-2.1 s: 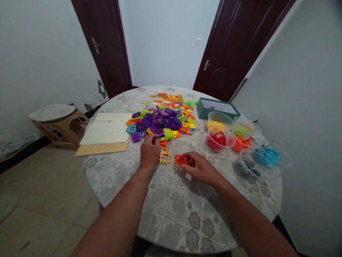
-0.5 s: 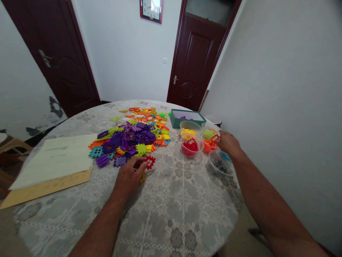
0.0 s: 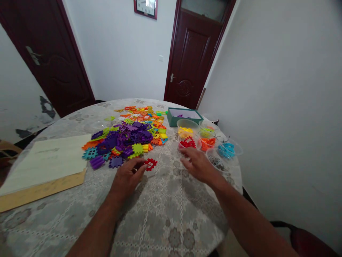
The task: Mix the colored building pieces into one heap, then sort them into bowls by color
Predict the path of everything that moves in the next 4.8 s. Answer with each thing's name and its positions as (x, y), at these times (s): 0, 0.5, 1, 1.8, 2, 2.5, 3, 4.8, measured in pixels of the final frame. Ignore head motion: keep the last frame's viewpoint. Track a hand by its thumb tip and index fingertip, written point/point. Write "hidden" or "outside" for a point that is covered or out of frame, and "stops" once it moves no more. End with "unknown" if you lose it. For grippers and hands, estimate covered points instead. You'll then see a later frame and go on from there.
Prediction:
red square frame piece: (151, 164) (162, 161) hidden hidden hidden hidden hidden hidden
yellow square frame piece: (139, 179) (139, 179) (139, 179) (137, 174) (138, 176) (175, 143) hidden hidden
orange square frame piece: (133, 171) (133, 171) (133, 171) (133, 171) (133, 171) (139, 171) (140, 172) (143, 168)
left hand: (146, 166)/(147, 164) (145, 165)/(145, 166) (107, 159)/(113, 159) (127, 161)/(128, 160) (128, 167)/(133, 160) (134, 173)/(137, 166) (140, 177)/(139, 164) (145, 172)/(144, 153)
right hand: (182, 160)/(178, 152) (171, 162)/(169, 164) (179, 151)/(176, 148) (135, 184)/(138, 170) (136, 186)/(138, 171) (174, 145)/(174, 140) (176, 148)/(171, 145) (198, 125)/(197, 121)

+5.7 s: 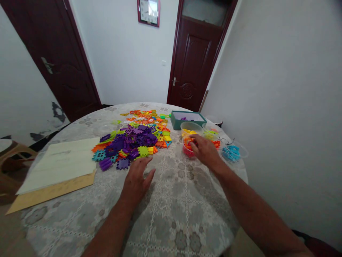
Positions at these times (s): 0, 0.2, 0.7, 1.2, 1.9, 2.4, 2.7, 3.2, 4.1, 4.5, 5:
orange square frame piece: (189, 143) (211, 137) hidden hidden hidden hidden hidden hidden hidden hidden hidden
left hand: (153, 169)/(154, 159) (140, 165)/(142, 159) (125, 164)/(121, 156) (120, 164)/(113, 158) (129, 157)/(122, 153) (141, 157)/(135, 150) (145, 159)/(141, 154) (161, 168)/(157, 161) (143, 166)/(147, 160) (144, 168)/(150, 162) (145, 168)/(151, 162)
right hand: (193, 143)/(190, 138) (213, 137)/(212, 133) (179, 154)/(176, 151) (165, 142)/(166, 136) (160, 147)/(159, 142) (158, 149)/(158, 144) (159, 150)/(158, 145) (171, 158)/(165, 155) (170, 158)/(168, 153) (167, 163)/(164, 155) (158, 188)/(155, 165)

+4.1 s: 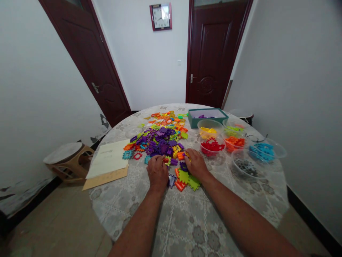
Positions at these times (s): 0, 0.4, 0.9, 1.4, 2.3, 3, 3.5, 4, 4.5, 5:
yellow ridged pieces: hidden hidden hidden (191, 160) (189, 167) (192, 162) (191, 163) (191, 161) (192, 164) (192, 165)
left hand: (162, 163)/(166, 158) (163, 165)/(168, 159) (163, 165)/(169, 159) (170, 165)/(171, 160) (165, 171)/(168, 169) (165, 166)/(167, 161) (167, 164)/(166, 161) (168, 163)/(167, 160) (169, 163)/(168, 160) (152, 154)/(153, 154)
right hand: (186, 157)/(184, 151) (184, 161)/(181, 153) (175, 183)/(172, 162) (187, 159)/(187, 151) (183, 170)/(182, 160) (195, 156)/(191, 149) (195, 162)/(189, 156) (192, 155)/(190, 152) (191, 159)/(195, 160) (191, 165)/(191, 167)

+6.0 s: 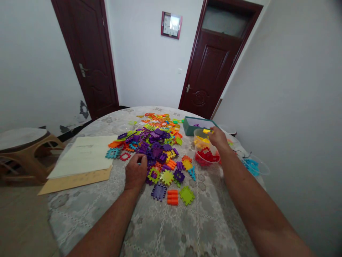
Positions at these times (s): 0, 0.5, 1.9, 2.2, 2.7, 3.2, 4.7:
yellow ridged pieces: (206, 131) (206, 140) (206, 140) (206, 140) (206, 140) hidden hidden
yellow square tile: (187, 164) (187, 164) (181, 166) (183, 165) (192, 153) hidden hidden
lime green square tile: (167, 177) (167, 177) (169, 178) (170, 178) (167, 179) (163, 163) (168, 169)
lime green square tile: (186, 195) (186, 195) (186, 195) (186, 195) (186, 195) (186, 195) (173, 174)
left hand: (145, 157)/(146, 158) (147, 158)/(148, 159) (166, 183)/(169, 180) (169, 185)/(172, 175) (168, 189)/(169, 174) (163, 173)/(164, 159) (165, 171)/(169, 161)
right hand: (211, 133)/(210, 129) (190, 160)/(186, 156) (183, 167)/(181, 165) (184, 167)/(181, 165) (196, 156)/(191, 150) (197, 160)/(193, 156) (171, 179)/(174, 175)

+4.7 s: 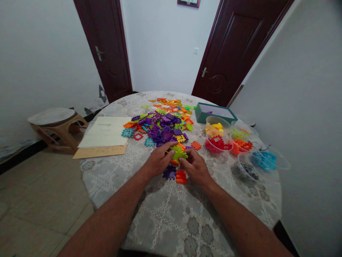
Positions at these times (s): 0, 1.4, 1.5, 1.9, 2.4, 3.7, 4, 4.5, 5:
lime green square tile: (176, 151) (156, 141) (157, 141) (156, 141) (153, 141) (168, 144) (172, 141) (192, 141) (248, 120)
lime green square tile: (181, 156) (155, 142) (156, 142) (154, 142) (151, 143) (169, 145) (173, 142) (194, 142) (247, 121)
lime green lattice piece: hidden (187, 158) (188, 159) (179, 157) (163, 160) (170, 147) (173, 144) (191, 142) (247, 122)
lime green square frame piece: hidden (164, 158) (164, 158) (164, 158) hidden (169, 148) (172, 144) (190, 143) (247, 122)
left hand: (173, 151)/(178, 143) (153, 135)/(153, 135) (154, 136)/(154, 135) (154, 135)/(154, 134) (151, 135)/(152, 134) (170, 149)/(170, 139) (171, 145)/(170, 136) (166, 142)/(165, 135) (166, 148)/(164, 142)
right hand: (179, 159)/(182, 156) (188, 164)/(187, 163) (189, 163)/(188, 163) (183, 157)/(181, 158) (170, 158)/(164, 149) (171, 150)/(172, 143) (170, 149)/(174, 138) (194, 146)/(193, 141) (247, 123)/(251, 119)

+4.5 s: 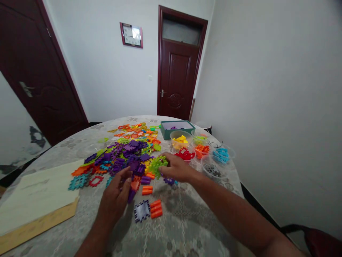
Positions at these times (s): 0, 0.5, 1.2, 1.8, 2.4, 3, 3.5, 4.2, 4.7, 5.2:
lime green square tile: (158, 166) (201, 129) hidden hidden hidden hidden hidden hidden hidden hidden
lime green square tile: (158, 167) (201, 130) hidden hidden hidden hidden hidden hidden hidden hidden
lime green lattice piece: (157, 168) (201, 131) hidden hidden hidden hidden hidden hidden hidden hidden
lime green square frame piece: (157, 168) (201, 131) hidden hidden hidden hidden hidden hidden hidden hidden
orange three-ridged piece: (156, 209) (156, 209) (156, 209) (162, 190) (160, 190) (158, 184) (161, 191) stops
orange two-ridged piece: (147, 190) (147, 190) (147, 190) (147, 190) (150, 186) (152, 181) (161, 188) stops
left hand: (132, 178)/(131, 169) (134, 183)/(132, 177) (137, 207)/(140, 184) (140, 190)/(142, 185) (147, 191)/(149, 187) (148, 186)/(150, 180) (135, 183)/(137, 179) (134, 191)/(134, 185) (137, 193)/(137, 190) (131, 179)/(140, 181)
right hand: (161, 170)/(159, 165) (201, 131)/(203, 128) (172, 208)/(163, 198) (163, 196)/(154, 183) (158, 197)/(155, 191) (157, 187)/(159, 185) (159, 194)/(157, 188) (159, 196)/(156, 189) (159, 195)/(156, 187) (158, 196)/(154, 182)

